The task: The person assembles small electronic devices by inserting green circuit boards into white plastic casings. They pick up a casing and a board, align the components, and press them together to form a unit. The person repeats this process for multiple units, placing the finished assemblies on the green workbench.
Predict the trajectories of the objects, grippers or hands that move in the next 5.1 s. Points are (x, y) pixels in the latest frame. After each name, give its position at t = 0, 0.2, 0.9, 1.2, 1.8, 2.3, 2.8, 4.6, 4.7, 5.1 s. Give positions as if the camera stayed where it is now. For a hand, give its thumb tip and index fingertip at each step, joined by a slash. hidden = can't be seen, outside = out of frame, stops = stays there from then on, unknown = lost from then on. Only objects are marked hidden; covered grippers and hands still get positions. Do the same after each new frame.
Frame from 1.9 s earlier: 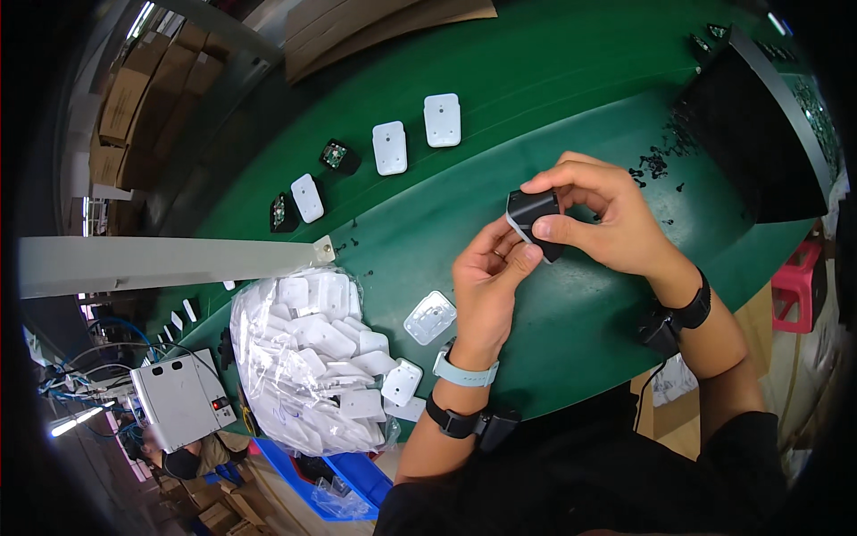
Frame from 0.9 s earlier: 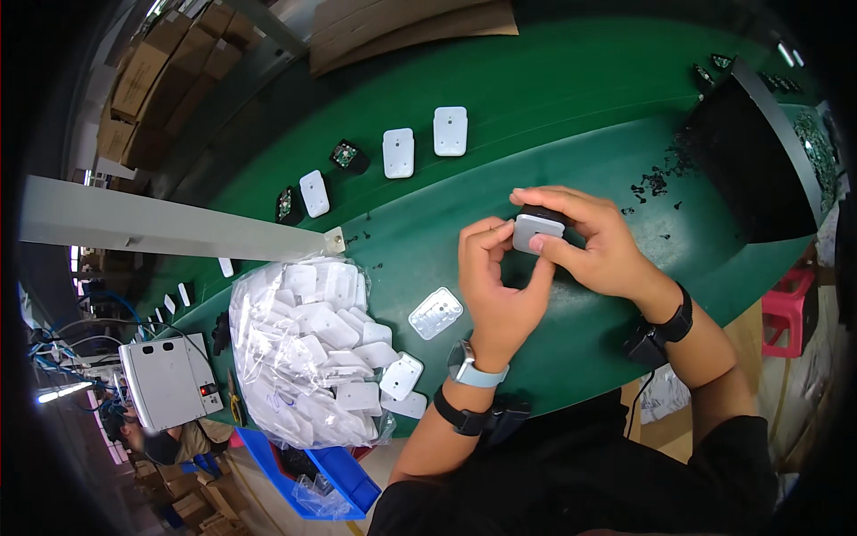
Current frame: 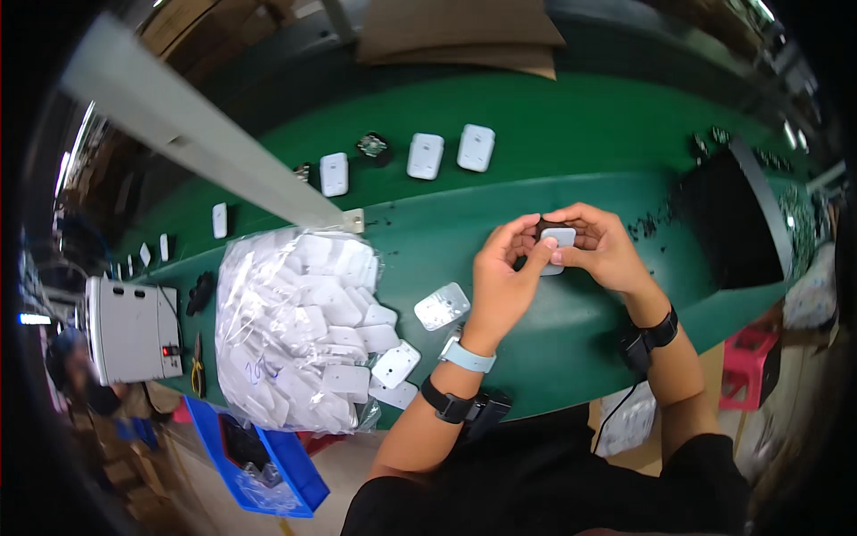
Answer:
white plastic cover: (556, 249) (530, 153) (538, 144) stops
white plastic cover: (442, 307) (442, 307) (461, 298) (463, 292) (513, 238) (518, 244) (526, 246) (573, 251) (573, 251) (552, 244)
left hand: (548, 244)/(538, 217) (554, 252)/(532, 217) (462, 312)/(456, 281) (466, 303)/(464, 275) (531, 260)/(514, 209) (531, 267)/(521, 228) (530, 261)/(523, 233) (559, 263)/(555, 249) (562, 266)/(558, 251) (575, 280)/(572, 251)
right hand: (553, 249)/(547, 214) (530, 153)/(527, 130) (606, 263)/(604, 260) (600, 260)/(597, 255) (594, 252)/(596, 248) (540, 245)/(550, 240) (541, 242)/(551, 232) (301, 139)/(286, 132) (294, 149)/(275, 144) (284, 186)/(262, 187)

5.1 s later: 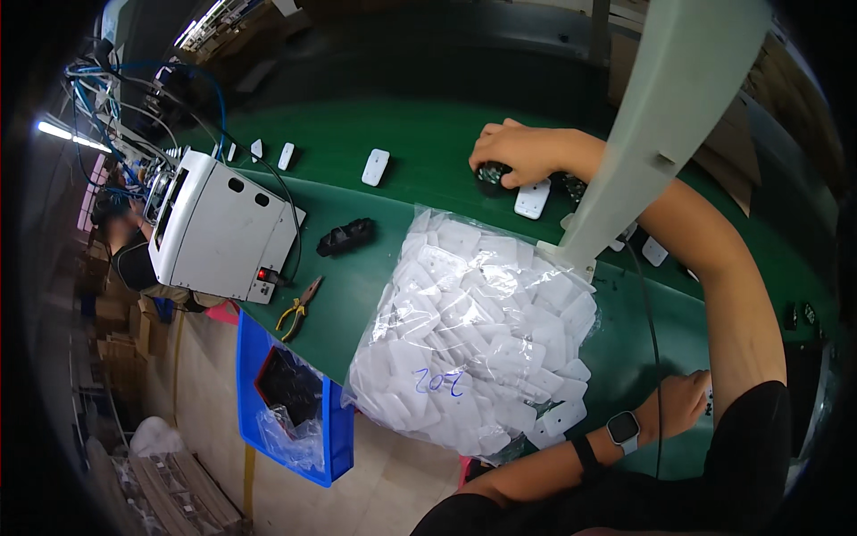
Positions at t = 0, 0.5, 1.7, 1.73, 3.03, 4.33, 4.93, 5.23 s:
white plastic cover: (701, 361) (686, 345) (651, 333) (652, 333) (668, 357) (678, 244) stops
black housing with circuit board: (491, 177) (793, 294) (720, 362) (720, 362) (707, 365) hidden hidden hidden
white plastic cover: hidden hidden hidden hidden hidden (663, 376) (685, 353) (684, 365)
left hand: (698, 394)/(707, 372) (694, 353)/(693, 350) (684, 340)/(689, 328) (686, 343)/(689, 329) (681, 374)/(693, 346) (647, 387)/(663, 384) (689, 343)/(690, 335) (696, 361)/(700, 345)
right hand: (509, 183)/(479, 168) (787, 313)/(788, 251) (719, 366)/(727, 345) (717, 367)/(725, 346) (694, 376)/(700, 349) (730, 381)/(728, 380) (712, 395)/(714, 392) (708, 398)/(711, 394)

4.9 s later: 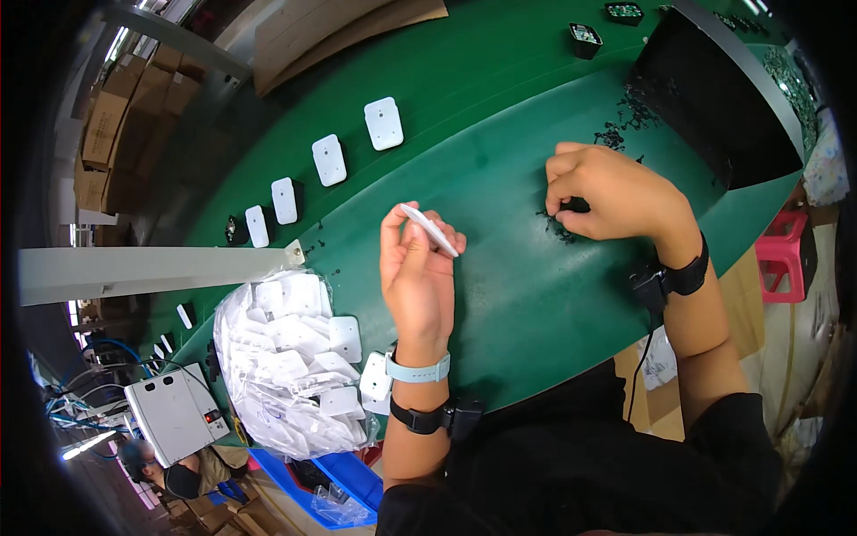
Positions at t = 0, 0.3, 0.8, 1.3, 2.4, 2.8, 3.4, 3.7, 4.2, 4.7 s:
white plastic cover: (428, 230) (444, 241) (450, 244) (470, 224) (497, 229) (503, 227) (499, 213) (497, 208) (453, 203) (470, 214)
black housing with circuit board: (236, 230) (236, 230) (236, 230) (236, 230) (236, 230) (236, 230) (238, 235) (291, 228) (518, 215) (523, 208)
small black plastic button: hidden hidden hidden (491, 225) hidden hidden hidden hidden (455, 193) (469, 206)
left hand: (410, 222)/(421, 207) (442, 229)/(465, 195) (422, 230)/(465, 196) (480, 236)/(452, 203) (505, 235)/(510, 216) (513, 223)/(504, 216) (523, 209)/(512, 204) (514, 206)/(505, 198) (431, 210)/(461, 189) (454, 226)/(461, 187)
right hand: (569, 216)/(566, 211) (567, 223)/(568, 216) (560, 228)/(560, 223) (510, 235)/(518, 224) (520, 228)/(512, 203) (366, 148)/(365, 131) (231, 255)/(234, 252) (172, 173)/(169, 173) (523, 220)/(503, 207) (515, 201)/(504, 172)

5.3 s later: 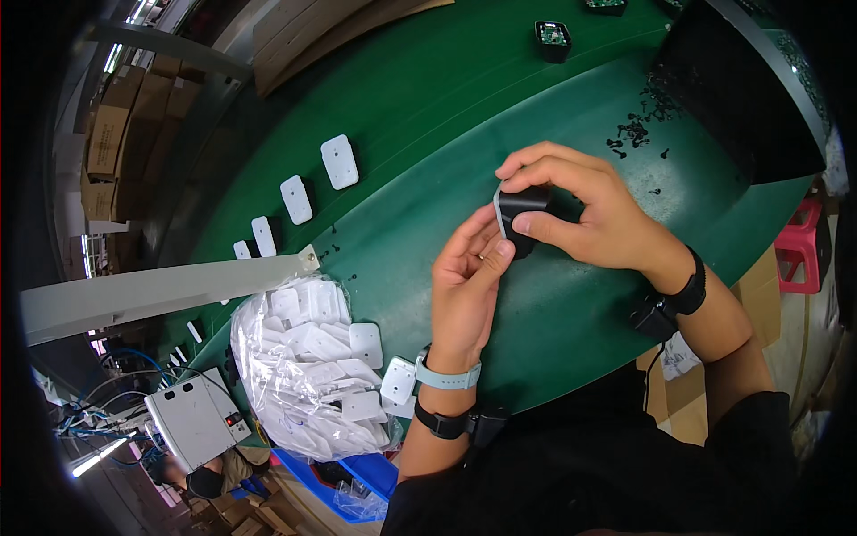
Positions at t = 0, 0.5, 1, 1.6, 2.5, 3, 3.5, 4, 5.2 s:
white plastic cover: (499, 214) (493, 211) (459, 153) (401, 113) (368, 137) stops
black housing with circuit board: (522, 217) (517, 195) (470, 138) (427, 93) hidden hidden hidden hidden hidden
white plastic cover: (398, 381) (398, 381) (398, 381) (400, 376) (391, 317) (568, 305) (563, 362) (585, 347) (505, 215)
left hand: (504, 243)/(495, 199) (511, 237)/(479, 200) (502, 224)/(432, 205) (416, 409)/(395, 397) (394, 345)/(382, 335) (545, 291)/(566, 283) (559, 352)/(579, 357) (576, 327)/(600, 325) (484, 225)/(492, 204)
right hand: (527, 225)/(514, 190) (523, 212)/(513, 182) (470, 154)/(453, 119) (414, 109)/(414, 98) (600, 226)/(598, 227) (581, 210)/(581, 206) (399, 229)/(400, 223) (457, 150)/(445, 152) (642, 228)/(632, 219)

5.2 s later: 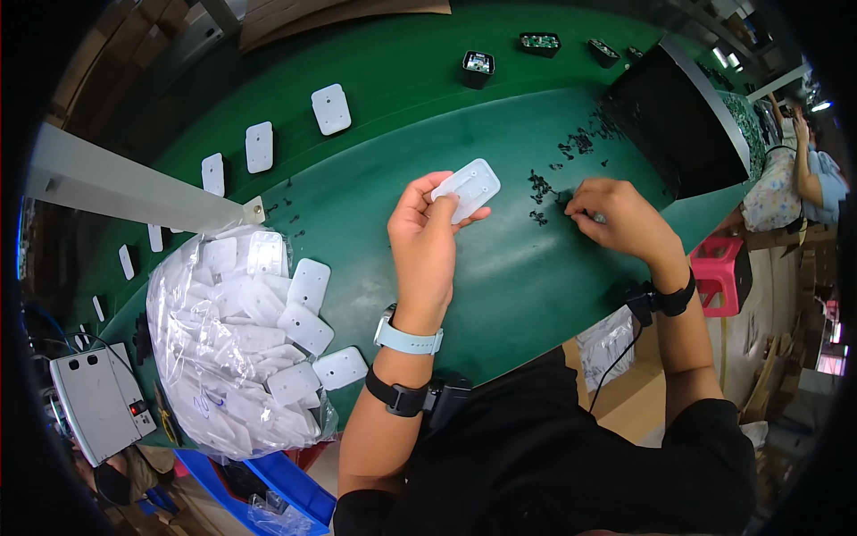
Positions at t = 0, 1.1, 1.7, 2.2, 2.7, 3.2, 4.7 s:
white plastic cover: (465, 190) (451, 169) (471, 163) (478, 170) (406, 168) (421, 162) (454, 164)
black housing with circuit board: (477, 68) (477, 68) (477, 68) (477, 68) (453, 66) (496, 178) (471, 158)
small black plastic button: hidden (466, 186) (463, 183) (460, 192) (412, 168) (423, 168) (456, 176)
left hand: (449, 192)/(457, 176) (451, 189)/(449, 163) (466, 205)/(452, 175) (456, 199)/(459, 186) (412, 174)/(418, 163) (396, 176)/(420, 146) (470, 201)/(438, 165)
right hand: (583, 219)/(574, 211) (475, 187)/(477, 176) (480, 186)/(482, 176) (469, 201)/(460, 177) (442, 78)/(440, 61) (501, 185)/(490, 159) (471, 181)/(471, 156)

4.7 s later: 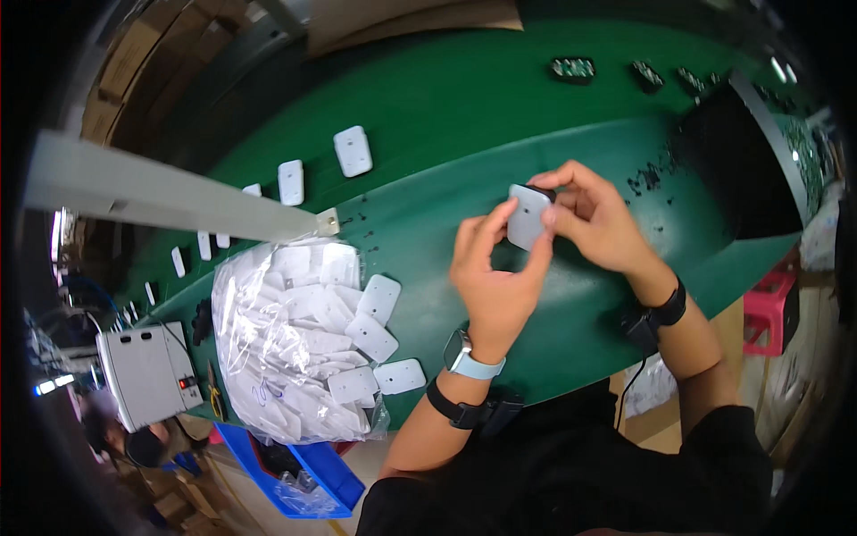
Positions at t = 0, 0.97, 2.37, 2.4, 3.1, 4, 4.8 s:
white plastic cover: (528, 217) (423, 120) stops
white plastic cover: (399, 377) (414, 376) (501, 230) (500, 230) (502, 232) (498, 225) (484, 217)
black housing with circuit board: (572, 70) (572, 70) (572, 70) (572, 70) (572, 70) (572, 70) (546, 207)
small black plastic button: hidden hidden (515, 223) (514, 224) (517, 228) (504, 221) (483, 210)
left hand: (538, 235)/(511, 199) (408, 391)/(409, 364) (504, 235)/(484, 206) (506, 237)/(487, 206) (510, 242)/(503, 212) (498, 225)/(500, 212) (472, 223)/(488, 195)
right hand: (541, 216)/(543, 190) (614, 195)/(613, 191) (531, 228)/(534, 218) (531, 229)/(533, 219) (530, 234)/(541, 226) (523, 190)/(517, 149) (559, 210)/(540, 166)

